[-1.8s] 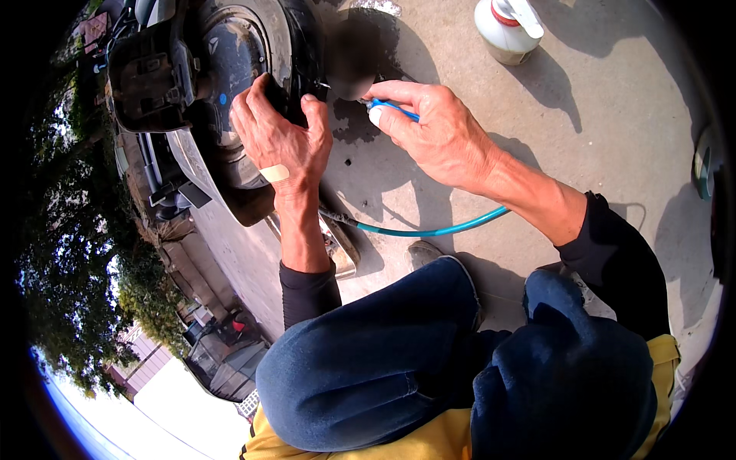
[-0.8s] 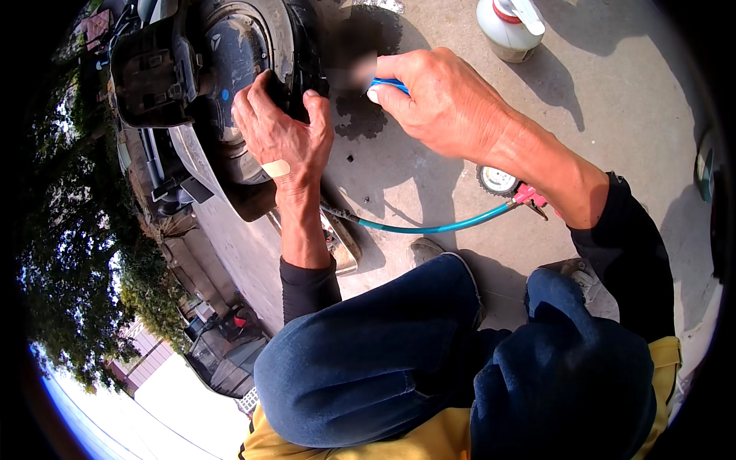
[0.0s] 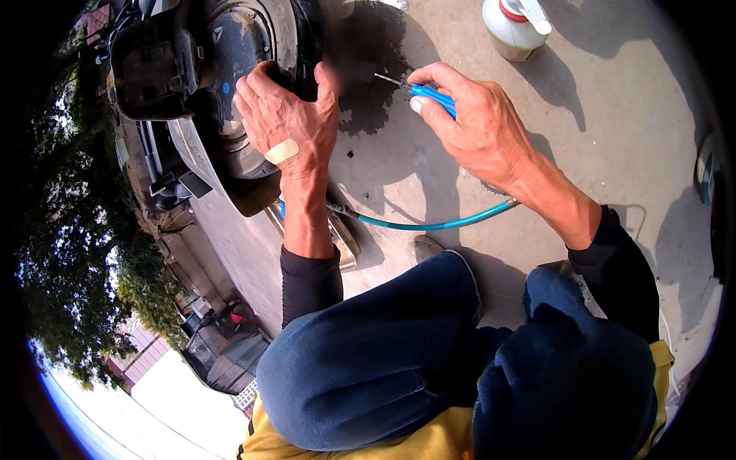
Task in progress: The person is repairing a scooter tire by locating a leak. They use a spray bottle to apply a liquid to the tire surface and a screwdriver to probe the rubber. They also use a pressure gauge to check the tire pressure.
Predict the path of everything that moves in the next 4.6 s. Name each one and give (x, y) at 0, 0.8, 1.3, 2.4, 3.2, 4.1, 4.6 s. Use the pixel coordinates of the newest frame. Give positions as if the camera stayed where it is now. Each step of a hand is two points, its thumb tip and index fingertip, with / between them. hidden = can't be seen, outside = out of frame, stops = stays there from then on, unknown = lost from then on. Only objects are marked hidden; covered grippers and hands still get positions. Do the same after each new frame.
blue-handled screwdriver: (419, 91) (392, 103) (387, 107) (387, 97) (415, 111) (392, 115) (411, 127)
left hand: (322, 70)/(265, 69) (315, 93)/(268, 74) (315, 94)/(268, 74) unknown
right hand: (418, 99)/(420, 85) (392, 116)/(389, 91) (386, 120)/(389, 100) (397, 108)/(379, 86) (417, 123)/(415, 103) (394, 125)/(389, 98) (412, 139)/(409, 111)

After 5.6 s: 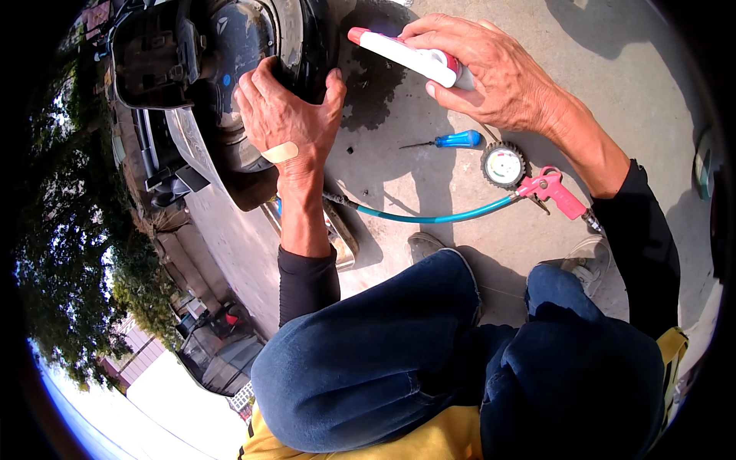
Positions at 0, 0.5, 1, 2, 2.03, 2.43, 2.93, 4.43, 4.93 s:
blue-handled screwdriver: (449, 140) (449, 140) (449, 140) (449, 140) (449, 140) (442, 141) (421, 110) (374, 111) (381, 106)
white spray bottle with red nozzle: (446, 69) (420, 95) (415, 101) (520, 14) (516, 13) (518, 20) stops
right hand: (434, 87)/(412, 42) (407, 111)/(391, 82) (401, 113)/(393, 84) (481, 6)/outside (483, 9)/outside (459, 156)/(453, 147) (436, 125)/(424, 93) (387, 142)/(371, 99) (389, 122)/(374, 84)

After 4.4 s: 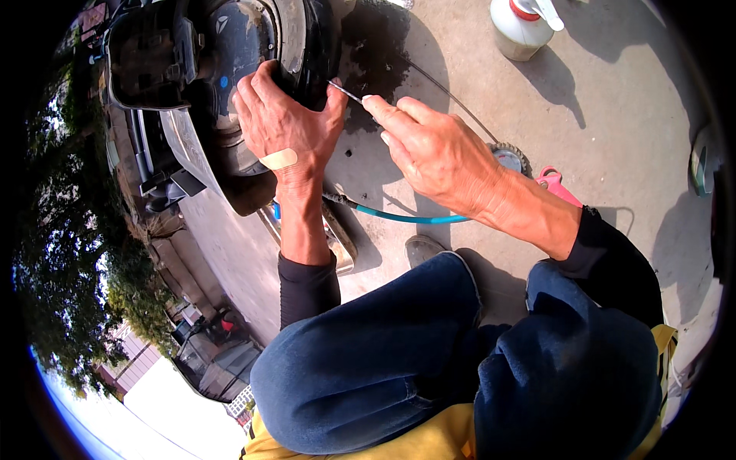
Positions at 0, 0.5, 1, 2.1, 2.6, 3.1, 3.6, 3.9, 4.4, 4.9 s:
blue-handled screwdriver: (379, 112) (388, 107) (385, 119) (389, 110) (435, 135) (465, 158) (514, 127) stops
pink tire inflator with pressure gauge and teal hose: (538, 179) (538, 179) (538, 179) (538, 179) (538, 179) (538, 179) (538, 179) (538, 179) (543, 208) (544, 189)
left hand: (329, 81)/(271, 64) (330, 81)/(271, 64) (330, 81)/(272, 65) (330, 83)/(271, 65) (341, 67)/(278, 52) (304, 4)/(266, 26) (319, 46)/(274, 23) (327, 47)/(273, 24) (320, 76)/(274, 43) (316, 96)/(274, 62)
right hand: (392, 143)/(376, 100) (395, 123)/(380, 85) (392, 132)/(379, 96) (397, 125)/(381, 93) (440, 148)/(429, 114) (476, 169)/(466, 142) (527, 146)/(526, 112) (538, 223)/(559, 178) (550, 229)/(560, 204) (552, 221)/(563, 195)

